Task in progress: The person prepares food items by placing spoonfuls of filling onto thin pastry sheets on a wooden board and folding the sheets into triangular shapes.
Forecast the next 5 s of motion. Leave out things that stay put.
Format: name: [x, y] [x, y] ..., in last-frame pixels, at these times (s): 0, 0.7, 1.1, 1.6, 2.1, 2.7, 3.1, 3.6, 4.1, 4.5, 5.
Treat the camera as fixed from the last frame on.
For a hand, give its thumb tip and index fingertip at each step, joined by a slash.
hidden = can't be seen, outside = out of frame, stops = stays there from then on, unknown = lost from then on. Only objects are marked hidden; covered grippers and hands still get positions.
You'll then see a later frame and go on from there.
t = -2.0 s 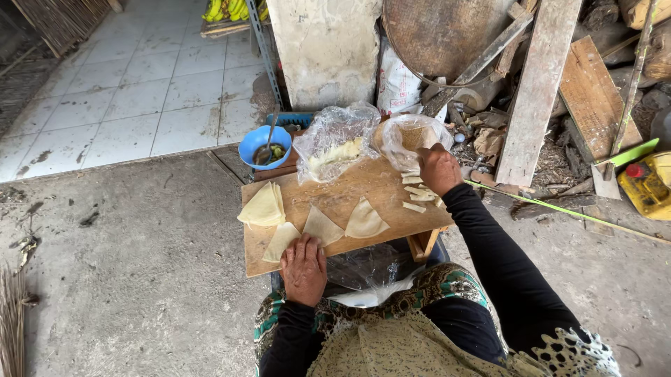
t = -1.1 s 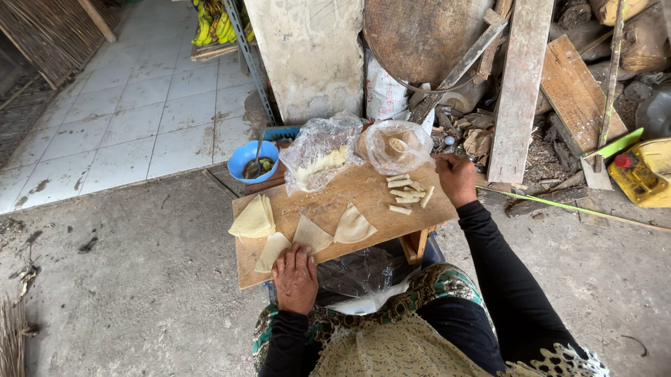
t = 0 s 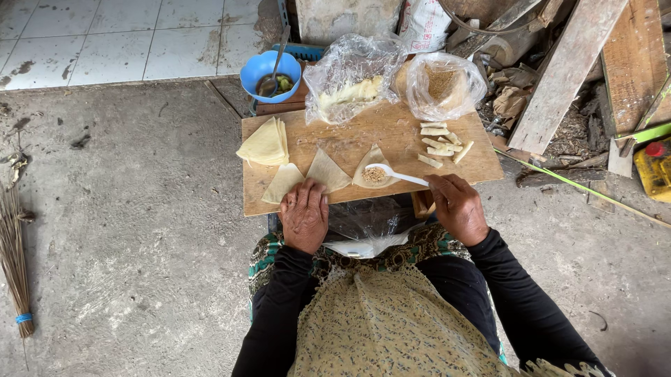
white plastic spoon: [396, 175] [364, 175] [345, 182] [477, 78] [453, 103] [453, 99] [418, 123] [324, 184] [310, 186] [312, 184] [430, 109]
left hand: [324, 197]/[320, 185] [312, 197]/[313, 191] [287, 199]/[287, 193] [281, 196]/[271, 190] [278, 199]/[274, 197] [282, 196]/[274, 195] [282, 198]/[271, 195] [277, 197]/[268, 193] stops
right hand: [434, 186]/[429, 176] [402, 177]/[396, 173] [386, 195]/[376, 181] [514, 101]/[508, 97] [466, 106]/[459, 103] [489, 111]/[484, 107] [456, 132]/[449, 131] [361, 184]/[355, 179] [348, 190]/[338, 180] [349, 185]/[341, 178] [473, 130]/[465, 130]

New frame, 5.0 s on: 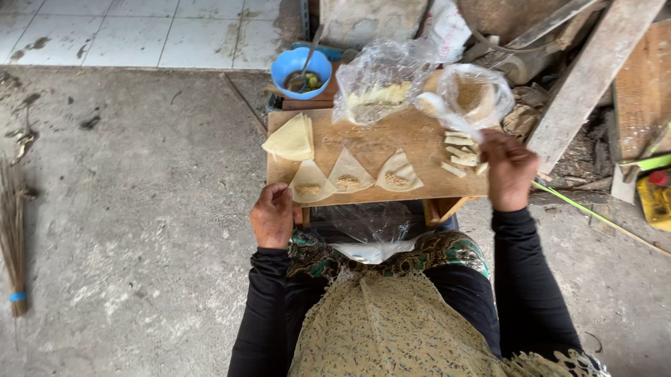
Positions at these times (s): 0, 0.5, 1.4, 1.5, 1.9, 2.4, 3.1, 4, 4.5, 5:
left hand: [289, 189]/[284, 185] [288, 191]/[284, 185] [289, 193]/[287, 188] [290, 193]/[287, 187] [289, 196]/[289, 193] [289, 195]/[289, 188] [289, 193]/[288, 187] [308, 194]/[298, 181] [305, 192]/[297, 180] [309, 196]/[301, 183]
right hand: [491, 140]/[483, 139] [466, 115]/[474, 111] [384, 118]/[370, 118] [384, 131]/[363, 131] [336, 176]/[311, 167] [331, 172]/[322, 164] [337, 180]/[315, 168] [350, 208]/[344, 194] [339, 218]/[335, 195] [336, 215]/[322, 196]

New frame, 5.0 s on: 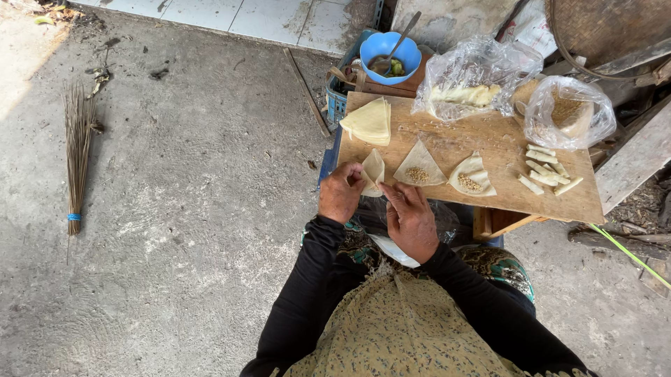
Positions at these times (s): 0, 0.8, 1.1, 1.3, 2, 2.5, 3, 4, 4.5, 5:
triangular pastry sheet: [372, 175] [373, 173] [374, 174] [376, 173] [375, 174] [374, 171] [373, 172] [376, 167] [373, 171] [390, 187]
left hand: [364, 183]/[360, 169] [363, 195]/[369, 183] [371, 182]/[368, 182] [370, 179]/[366, 175] [366, 186]/[362, 181] [368, 184]/[363, 182] [365, 172]/[363, 173] [369, 180]/[370, 158] [361, 173]/[358, 168] [386, 188]/[386, 186]
right hand: [391, 206]/[382, 184] [383, 190]/[381, 184] [383, 184]/[384, 179] [381, 183]/[383, 178] [380, 183]/[384, 181] [384, 190]/[382, 183] [392, 179]/[380, 171] [379, 184]/[385, 161] [379, 180]/[377, 168] [393, 197]/[396, 180]

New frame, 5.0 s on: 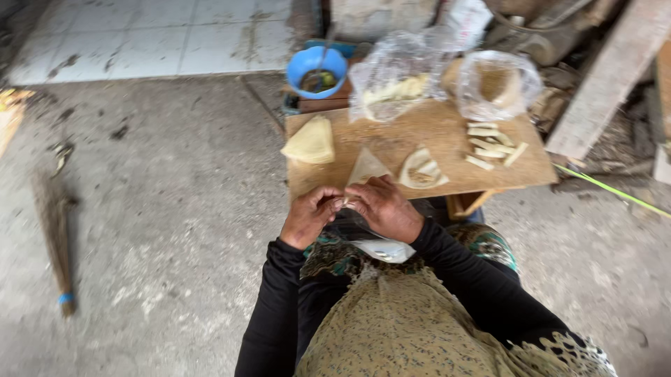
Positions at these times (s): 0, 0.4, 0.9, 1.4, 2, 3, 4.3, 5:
triangular pastry sheet: [345, 201] [499, 142] hidden hidden hidden hidden hidden hidden
left hand: [343, 202]/[344, 199] [354, 187]/[347, 179] [399, 180]/[394, 179] [402, 170]/[403, 160] [399, 176]/[402, 159] [401, 181]/[405, 177] [398, 179]/[400, 185] [403, 185]/[402, 172]
right hand: [352, 209]/[350, 192] [489, 131]/[493, 127] [433, 185]/[441, 180] [426, 184]/[430, 175] [426, 187]/[422, 178] [427, 177]/[429, 174] [419, 176]/[423, 175] [425, 189]/[420, 169]

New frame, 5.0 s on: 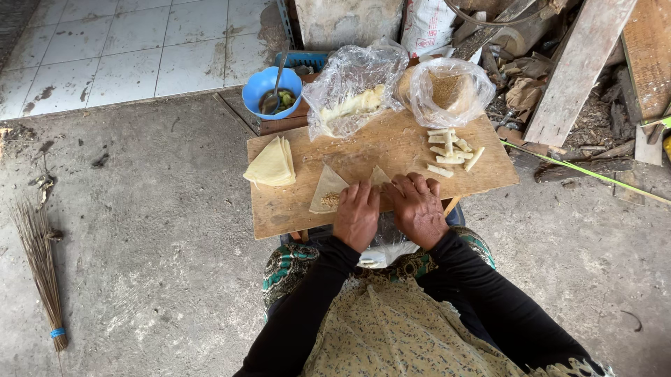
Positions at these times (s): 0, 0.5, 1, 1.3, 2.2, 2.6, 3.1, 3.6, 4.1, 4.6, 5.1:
wrinkled triangular pastry sheet: [381, 182] [379, 189] [380, 186] [377, 189] [426, 167] stops
left hand: [375, 199]/[373, 185] [371, 197]/[372, 181] [372, 191]/[371, 182] [366, 194]/[367, 180] [314, 210]/[310, 211] [323, 204]/[319, 203] [332, 199]/[322, 184] [331, 202]/[334, 198] [335, 196]/[333, 195] [332, 204]/[327, 200] [326, 195]/[330, 189]
right hand: [395, 201]/[387, 182] [384, 195]/[387, 176] [388, 206]/[385, 186] [382, 193]/[382, 176] [361, 200]/[366, 195] [356, 198]/[358, 195] [356, 199]/[347, 192] [352, 208]/[344, 204] [346, 193]/[343, 190] [343, 199]/[342, 194] [346, 187]/[347, 189]

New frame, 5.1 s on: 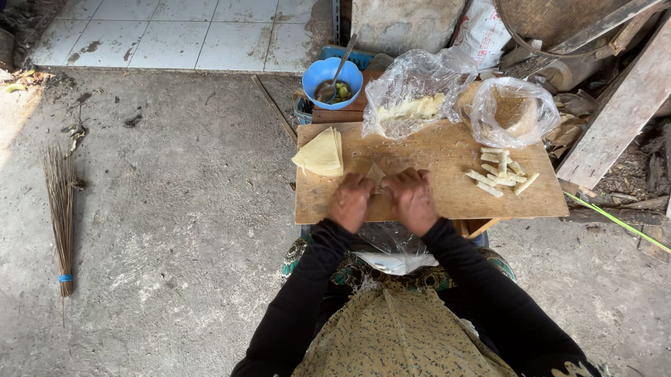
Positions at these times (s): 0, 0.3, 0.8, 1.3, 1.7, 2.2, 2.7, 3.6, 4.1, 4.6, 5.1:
triangular pastry sheet: [376, 180] [376, 180] [376, 180] [375, 175] [373, 165] [394, 203] [518, 172] hidden hidden hidden hidden
bunch of thin pastry rolls: [500, 172] [500, 172] [500, 172] [500, 172] [500, 172] [500, 172] [500, 172] [486, 158] [475, 164] [489, 167] [388, 253]
clear plastic bag with white lining: [394, 250] [394, 250] [394, 250] [394, 250] [394, 250] [394, 250] [394, 250] [388, 239] [383, 250] [383, 251] [373, 266]
left hand: [364, 189]/[369, 183] [366, 191]/[369, 187] [367, 200]/[368, 179] [367, 187]/[368, 170] [359, 183]/[361, 160] [385, 207]/[385, 200] [389, 262]/[388, 260] [385, 264]/[370, 261] [371, 282]/[355, 281] [376, 289]/[373, 289] [363, 307]/[367, 310]
right hand: [386, 184]/[387, 186] [390, 188]/[385, 186] [386, 199]/[383, 179] [378, 182]/[381, 159] [377, 172]/[378, 159] [397, 210]/[387, 208] [512, 159]/[510, 153] [452, 167]/[486, 145] [454, 172]/[466, 156] [490, 153]/[479, 148] [378, 247]/[367, 244]

